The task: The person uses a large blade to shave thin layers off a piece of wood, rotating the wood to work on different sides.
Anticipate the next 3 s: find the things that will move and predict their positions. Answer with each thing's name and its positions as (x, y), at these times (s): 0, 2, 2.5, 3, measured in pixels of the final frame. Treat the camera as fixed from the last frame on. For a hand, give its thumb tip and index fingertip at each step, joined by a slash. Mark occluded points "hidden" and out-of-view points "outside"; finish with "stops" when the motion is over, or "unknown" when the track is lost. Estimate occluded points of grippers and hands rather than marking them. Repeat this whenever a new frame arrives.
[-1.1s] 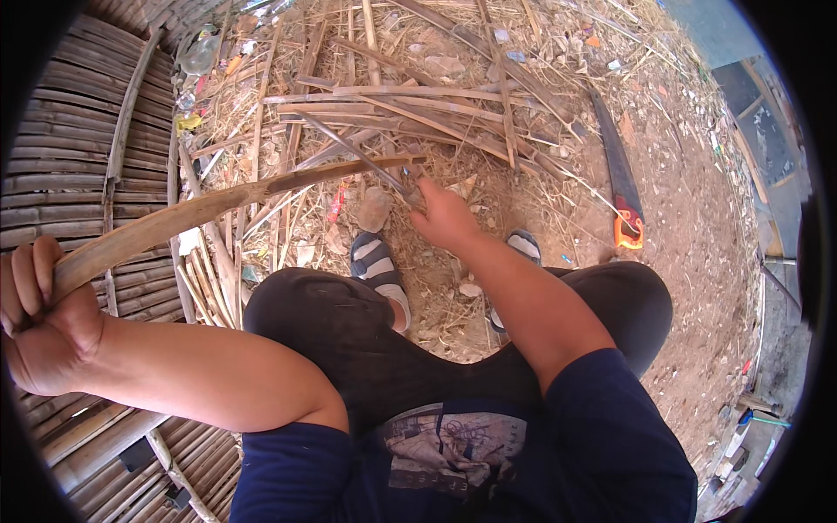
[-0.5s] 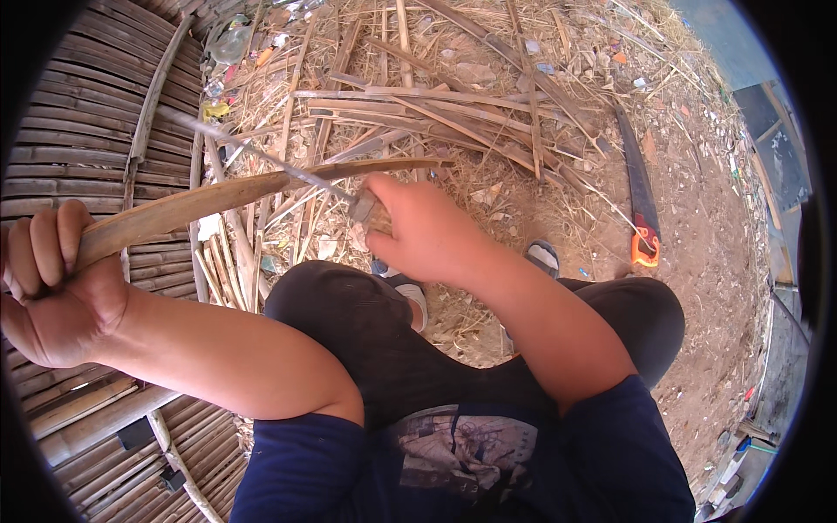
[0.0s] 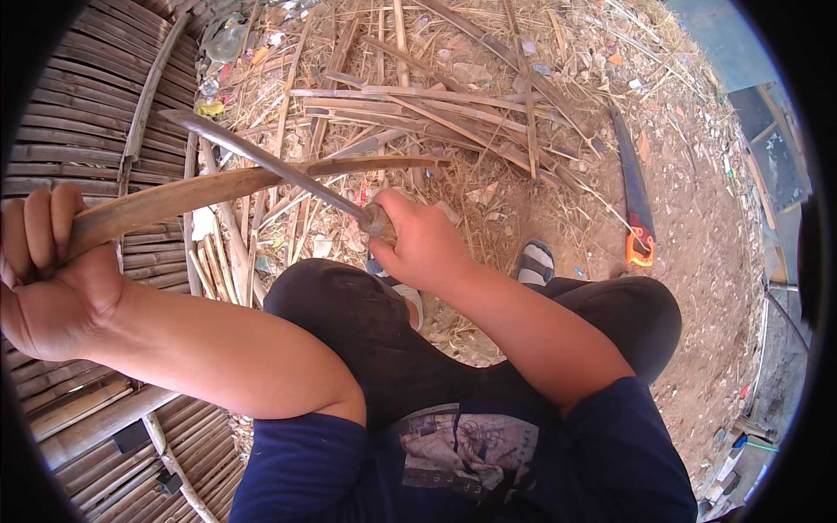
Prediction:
machete with wooden handle: (290, 174) (459, 181) (437, 173) (411, 171)
shaved tan bamboo strip: (249, 182) (267, 181) hidden hidden
right hand: (382, 241)/(386, 203) (466, 230)/(476, 215) (452, 224)/(460, 208) (448, 222)/(456, 208)

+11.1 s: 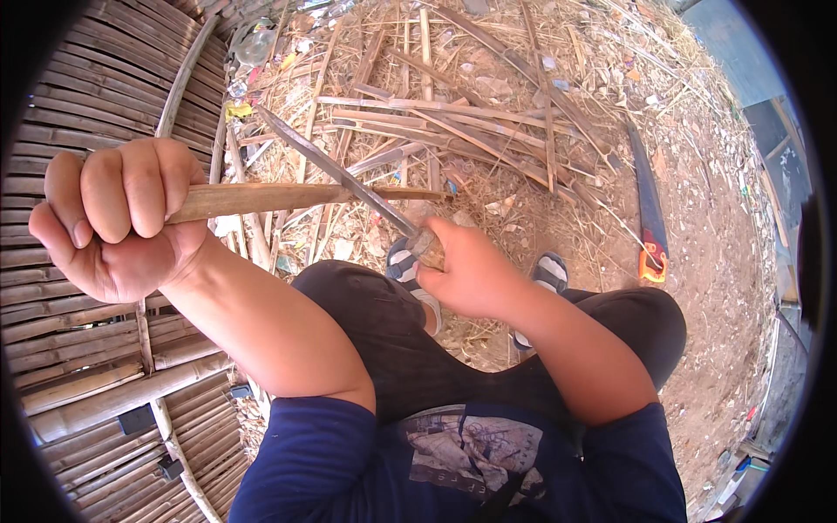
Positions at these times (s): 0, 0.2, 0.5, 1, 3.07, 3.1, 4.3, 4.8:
machete with wooden handle: (351, 183) (347, 172) (416, 196) (379, 183) (377, 198) (396, 201) (370, 193) (361, 191)
left hand: (40, 222)/(80, 240) (36, 230)/(75, 247) (40, 219)/(77, 238) (43, 200)/(79, 230) (59, 176)/(60, 145) (57, 178)/(58, 146) (74, 145)/(85, 120) (67, 147)/(87, 111)
right hand: (423, 268)/(430, 239) (427, 260)/(437, 231) (450, 258)/(460, 234) (425, 267)/(435, 236) (431, 261)/(438, 230) (437, 262)/(444, 233) (411, 267)/(423, 246) (412, 263)/(422, 240)

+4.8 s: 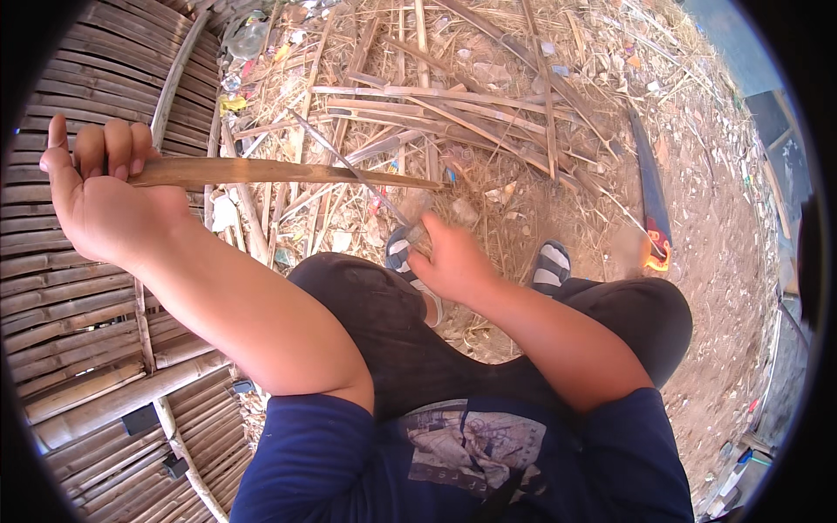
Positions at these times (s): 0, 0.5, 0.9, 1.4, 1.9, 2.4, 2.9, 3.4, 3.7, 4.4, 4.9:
machete with wooden handle: (360, 179) (356, 179) (370, 178) (407, 175) (410, 178) (413, 179) (394, 180) (423, 187) (374, 167) (370, 173) (399, 181)
shaved tan bamboo strip: (275, 171) (276, 176) (281, 171) (282, 170) (288, 170) (288, 175) (286, 178) (295, 174) (291, 170) stops
left hand: (56, 149)/(76, 112) (54, 154)/(73, 105) (50, 155)/(72, 101) (47, 158)/(61, 106) (56, 147)/(63, 139) (48, 184)/(54, 167) (40, 183)/(51, 153) (44, 192)/(65, 208) (43, 164)/(69, 189) (53, 144)/(77, 88) (53, 150)/(76, 94)
right hand: (413, 253)/(423, 229) (412, 259)/(422, 230) (418, 257)/(428, 230) (438, 244)/(449, 226) (438, 243)/(449, 227) (435, 249)/(447, 229) (422, 247)/(435, 226) (427, 248)/(440, 235) (404, 246)/(414, 222) (414, 252)/(426, 231) (430, 247)/(438, 225)

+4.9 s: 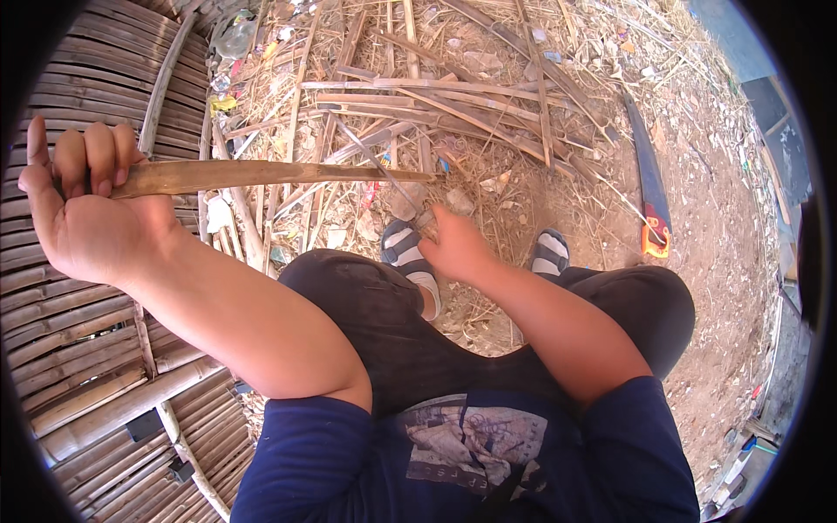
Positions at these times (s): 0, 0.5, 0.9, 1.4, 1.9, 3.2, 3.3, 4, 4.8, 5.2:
machete with wooden handle: (386, 175) (423, 180) (358, 165) (344, 167) (369, 169) (408, 191) (452, 201) (537, 85) (607, 105) (624, 96)
shaved tan bamboo strip: (264, 173) (260, 181) (268, 194) (272, 198) (271, 183) (262, 180) (262, 177) (147, 322) (264, 303) (262, 311)
left hand: (36, 172)/(54, 115) (26, 213)/(35, 205) (29, 263)/(52, 269) (39, 287)/(67, 282) (47, 221)/(54, 246) (45, 204)/(54, 212) (45, 196)/(52, 207) (83, 466)/(70, 452) (332, 407)/(344, 408) (305, 379)/(310, 377)
right hand: (421, 241)/(428, 217) (438, 239)/(446, 222) (413, 236)/(421, 218) (403, 247)/(408, 223) (414, 245)/(420, 221) (444, 243)/(449, 224) (460, 245)/(466, 230) (573, 172)/(572, 158) (617, 175)/(621, 174) (626, 169)/(632, 173)

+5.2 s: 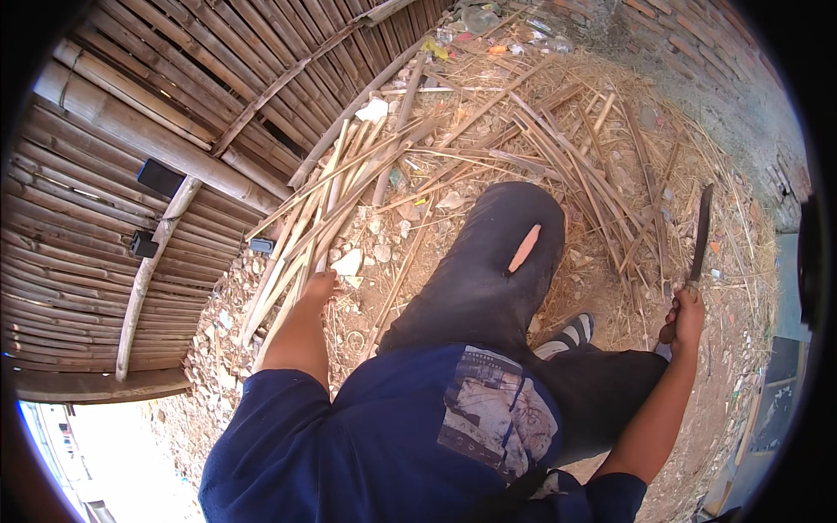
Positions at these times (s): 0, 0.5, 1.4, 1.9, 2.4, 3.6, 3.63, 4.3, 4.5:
machete with wooden handle: (701, 246) (727, 259) (744, 276) (745, 272) (743, 272) (735, 186) (734, 184) (765, 237) (773, 284)
shaved tan bamboo strip: (353, 196) (393, 155) hidden hidden hidden hidden hidden hidden hidden
rough brown bamboo slat: (565, 173) (565, 173) (565, 173) (622, 208) (661, 186) (751, 226) (749, 226) (764, 245) (772, 258)
left hand: (332, 273)/(334, 277) (397, 172)/(396, 174) (589, 230)/(578, 214) (596, 226)/(580, 223) (625, 196)/(618, 198) (628, 272)/(621, 265) (626, 272)/(620, 266) (620, 230)/(613, 219) (611, 193)/(596, 194)
right hand: (678, 287)/(679, 293) (701, 288)/(701, 296) (715, 308)/(713, 313) (719, 305)/(713, 313) (715, 303)/(713, 307) (692, 223)/(701, 218) (691, 222)/(700, 218) (724, 232)/(727, 239) (740, 252)/(741, 264)

